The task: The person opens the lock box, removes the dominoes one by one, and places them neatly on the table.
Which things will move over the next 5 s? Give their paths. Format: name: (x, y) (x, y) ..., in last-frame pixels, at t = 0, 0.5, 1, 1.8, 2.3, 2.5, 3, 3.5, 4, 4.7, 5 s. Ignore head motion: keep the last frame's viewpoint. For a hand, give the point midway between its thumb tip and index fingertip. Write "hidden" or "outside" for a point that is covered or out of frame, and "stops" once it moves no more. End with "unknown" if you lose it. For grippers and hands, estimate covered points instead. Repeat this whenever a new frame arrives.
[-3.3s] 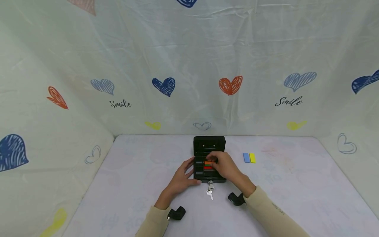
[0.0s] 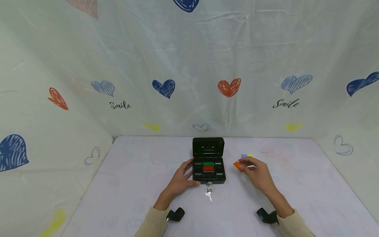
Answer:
orange domino: (238, 166) (248, 167) (258, 166) (264, 165) (263, 162) (262, 161) (260, 160) stops
right hand: (239, 166) (250, 166) (259, 165) (266, 164) (265, 162) (264, 160) (262, 159) stops

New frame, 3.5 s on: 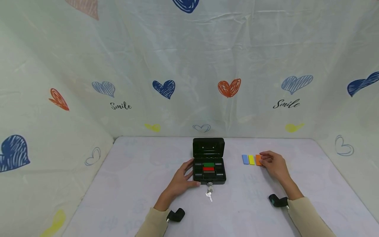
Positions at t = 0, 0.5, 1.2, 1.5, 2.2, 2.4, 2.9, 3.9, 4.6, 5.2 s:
right hand: (261, 159) (261, 159) (261, 160) (262, 159) (250, 162) (245, 164) (238, 166) (225, 170) (221, 172) (216, 172)

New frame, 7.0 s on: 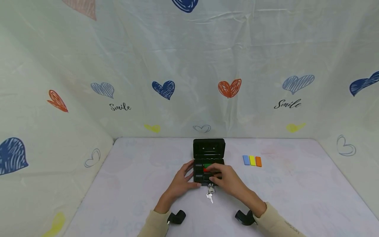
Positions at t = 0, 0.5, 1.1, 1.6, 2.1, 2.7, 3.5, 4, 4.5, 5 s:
dark brown domino: (208, 174) (209, 174) (209, 173) (209, 172) (209, 172) (209, 171) (209, 170) (210, 171) (212, 170) (218, 171)

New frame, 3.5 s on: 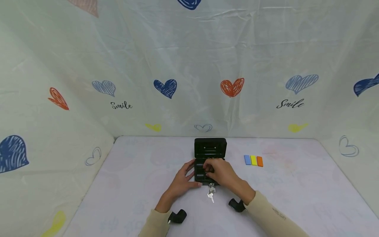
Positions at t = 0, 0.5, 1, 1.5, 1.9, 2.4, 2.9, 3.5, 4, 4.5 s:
dark brown domino: (210, 170) (211, 170) (213, 170) (219, 170) (226, 173) (234, 175) (242, 175) (256, 174) (265, 171) (270, 168)
right hand: (203, 174) (204, 173) (206, 172) (212, 174) (219, 174) (231, 172) (241, 173) (256, 172) (265, 170) (272, 166)

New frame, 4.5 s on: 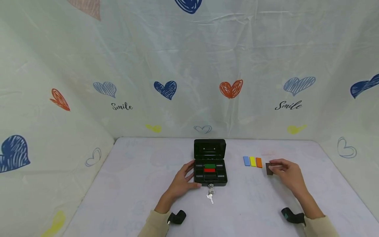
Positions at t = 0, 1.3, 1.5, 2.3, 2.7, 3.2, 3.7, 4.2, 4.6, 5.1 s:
right hand: (271, 167) (268, 161) (268, 161) (269, 161) (261, 162) (249, 166) (234, 168) (222, 169) (216, 168) (212, 168)

